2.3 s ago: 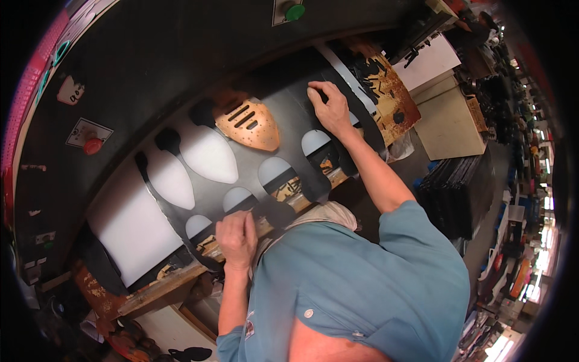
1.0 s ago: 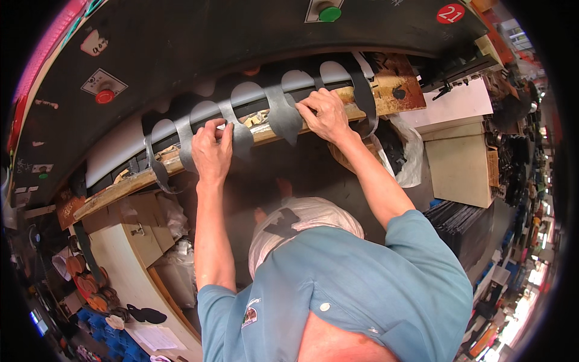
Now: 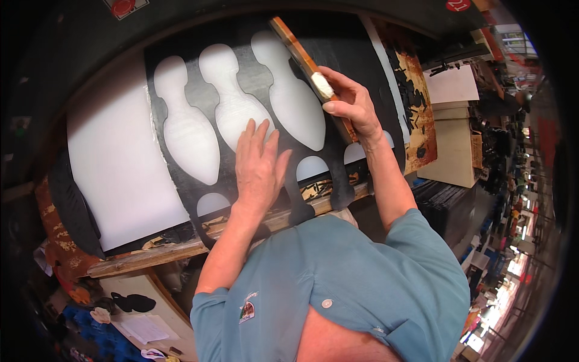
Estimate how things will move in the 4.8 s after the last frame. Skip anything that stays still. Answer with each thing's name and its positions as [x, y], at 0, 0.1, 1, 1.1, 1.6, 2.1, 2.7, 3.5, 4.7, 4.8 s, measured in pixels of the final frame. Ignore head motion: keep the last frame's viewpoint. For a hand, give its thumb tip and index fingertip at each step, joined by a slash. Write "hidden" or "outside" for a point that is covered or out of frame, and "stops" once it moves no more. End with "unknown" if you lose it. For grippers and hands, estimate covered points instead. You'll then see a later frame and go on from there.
orange sole-shaped cutting die: [312, 80] [318, 83] [335, 93] [339, 91] [346, 74] [343, 77] [343, 77] [341, 77] hidden hidden
black rubber sheet with cutouts: [271, 127] [271, 127] [271, 127] [271, 127] [271, 127] [271, 127] [271, 127] [275, 138] [310, 160] [307, 160]
sliding press table with white cutting board: [226, 140] [226, 140] [226, 140] [226, 140] [226, 140] [226, 140] [226, 140] [226, 140] [260, 152] [259, 153]
black slotted rubber sole: hidden hidden [224, 109] [224, 108] [229, 125] [251, 121] [78, 205] [75, 211] stops
left hand: [288, 153]/[277, 127] [310, 152]/[291, 118] [199, 152]/[200, 149] [199, 149]/[195, 143] [205, 144]/[210, 134] [238, 93]/[246, 82] [65, 190]/[60, 187] [152, 132]/[142, 119] [273, 188]/[267, 186] [273, 188]/[267, 186]
right hand: [322, 105]/[315, 72] [329, 108]/[319, 75] [350, 114]/[330, 82] [355, 114]/[339, 81] [304, 93]/[312, 67] [283, 38]/[271, 45] [367, 94]/[386, 74] [338, 102]/[343, 85] [386, 140]/[386, 141] [382, 148]/[382, 149]

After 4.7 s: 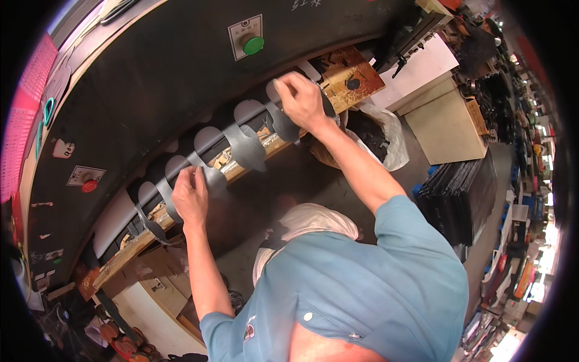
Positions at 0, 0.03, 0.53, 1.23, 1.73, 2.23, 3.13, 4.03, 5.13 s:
orange sole-shaped cutting die: hidden hidden hidden [208, 84] [209, 72] [292, 10] [243, 69] [243, 72] [283, 49]
black rubber sheet with cutouts: [226, 138] [226, 139] [225, 136] [198, 146] [212, 128] stops
sliding press table with white cutting board: [204, 154] [204, 156] [202, 157] [179, 166] [184, 144] stops
left hand: [199, 170]/[195, 170] [199, 169]/[195, 170] [196, 170]/[192, 171] [197, 185]/[194, 185] [201, 93]/[195, 83] [198, 98]/[192, 86] [195, 98]/[189, 86] [194, 98]/[189, 87] [289, 95]/[279, 73]
right hand: [270, 82]/[274, 84] [278, 94]/[282, 96] [273, 117]/[277, 117] [254, 111]/[258, 107] [222, 107]/[222, 76] [320, 25]/[290, 27] [248, 88]/[255, 72] [244, 113]/[253, 77] [284, 62]/[306, 48]

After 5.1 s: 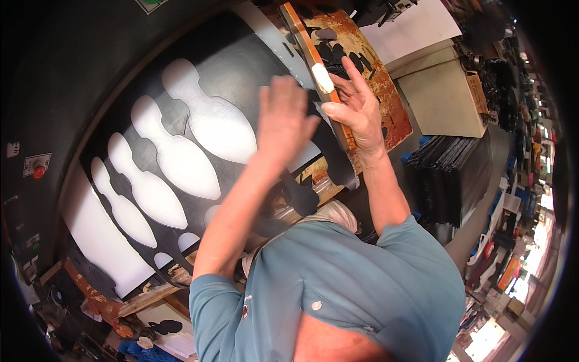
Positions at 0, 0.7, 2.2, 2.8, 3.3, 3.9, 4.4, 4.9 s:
orange sole-shaped cutting die: [318, 77] [272, 98] [259, 68] [261, 75] [261, 75] [261, 75] [261, 75] [253, 67]
black rubber sheet with cutouts: [217, 163] [217, 163] [217, 163] [220, 173] [229, 183] [237, 187] [230, 176] [215, 152]
sliding press table with white cutting board: [185, 172] [185, 172] [185, 172] [190, 191] [207, 195] [212, 195] [203, 189] [186, 170]
black slotted rubber sole: hidden [265, 104] [87, 254] [96, 259] stops
left hand: [312, 120]/[300, 90] [293, 160]/[263, 120] [94, 271]/[92, 275] [225, 227]/[222, 231] [217, 223]/[215, 228] [221, 222]/[216, 227] [227, 226]/[222, 229] [204, 141]/[204, 128]
right hand: [322, 106]/[342, 62] [288, 128]/[267, 106] [291, 78]/[290, 69] [287, 119]/[295, 98] [271, 143]/[271, 141] [285, 173]/[286, 169] [288, 177]/[290, 172] [254, 113]/[264, 62]

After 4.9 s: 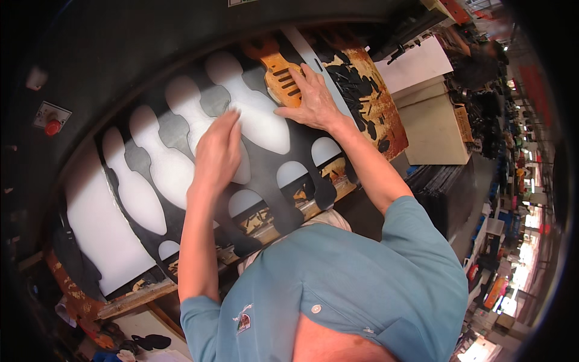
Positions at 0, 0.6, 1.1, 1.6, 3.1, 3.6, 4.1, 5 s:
orange sole-shaped cutting die: [279, 72] [323, 62] [313, 95] [403, 67] [325, 66] [341, 76] [346, 61] [327, 66]
black slotted rubber sole: hidden [317, 68] [308, 94] [226, 117] [267, 130] [72, 232] [75, 231] [77, 263]
left hand: [236, 125]/[235, 115] [278, 97]/[261, 79] [302, 137]/[297, 126] [197, 164]/[198, 153] [252, 131]/[255, 103] [66, 230]/[60, 225] [76, 227]/[65, 225] [141, 130]/[145, 119]
right hand: [279, 112]/[295, 67] [337, 79]/[320, 63] [332, 108]/[315, 99] [445, 90]/[384, 44] [301, 48]/[289, 58] [353, 62]/[358, 51] [340, 78]/[354, 66] [319, 97]/[341, 70]

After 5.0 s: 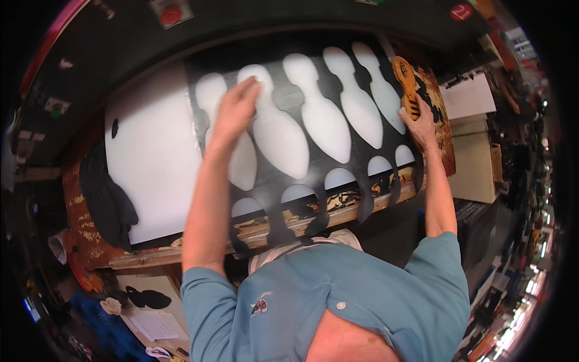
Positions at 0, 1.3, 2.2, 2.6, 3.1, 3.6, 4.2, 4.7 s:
orange sole-shaped cutting die: [409, 89] [384, 104] [260, 100] [264, 110] [260, 111] [262, 116] hidden hidden
black rubber sheet with cutouts: [303, 131] [313, 126] [305, 138] [305, 138] [305, 138] [314, 138] [300, 146] [303, 153]
sliding press table with white cutting board: [253, 145] [253, 145] [253, 145] [253, 145] [253, 145] [263, 154] [263, 148] [261, 153]
left hand: [257, 85]/[252, 80] [358, 177]/[350, 171] [232, 132]/[220, 109] [224, 112]/[213, 92] [219, 113]/[209, 95] [297, 204]/[297, 208] [277, 180]/[271, 190] [286, 183]/[278, 189]
right hand: [399, 113]/[418, 95] [383, 144]/[387, 111] [285, 145]/[271, 103] [296, 152]/[286, 103] [293, 153]/[284, 114] [400, 85]/[398, 90] [343, 154]/[351, 155] [346, 154]/[353, 156]

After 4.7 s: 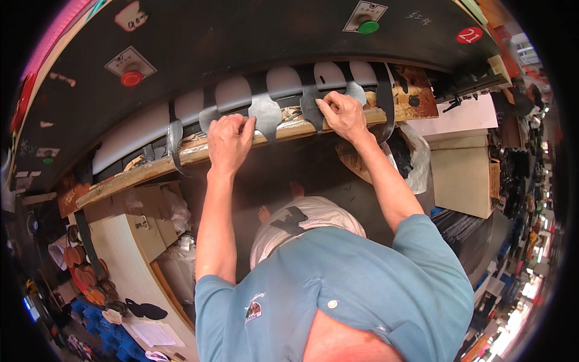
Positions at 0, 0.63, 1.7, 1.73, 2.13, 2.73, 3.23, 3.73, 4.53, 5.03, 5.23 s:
orange sole-shaped cutting die: hidden [240, 48] [269, 27] [272, 26] [293, 28] [274, 23] stops
black rubber sheet with cutouts: [276, 98] [281, 69] stops
black slotted rubber sole: hidden hidden [268, 61] [262, 71] [211, 79] [217, 73] [231, 69] [217, 99] [201, 102] [93, 138] [91, 141]
left hand: [253, 120]/[244, 127] [228, 87]/[225, 79] [258, 93]/[257, 83] [245, 93]/[245, 87] [179, 108]/[182, 107] [215, 52]/[219, 54] [223, 57]/[233, 34] [209, 73]/[215, 71] [201, 82]/[207, 68] [80, 117]/[77, 116] [76, 123]/[72, 122]
right hand: [319, 102]/[327, 106] [267, 80]/[276, 48] [282, 54]/[276, 50] [285, 53]/[277, 49] [307, 81]/[311, 53] [234, 46]/[239, 33] [246, 32]/[239, 38] [224, 76]/[223, 60] [215, 63]/[213, 55] [356, 30]/[360, 24] [351, 52]/[368, 45]

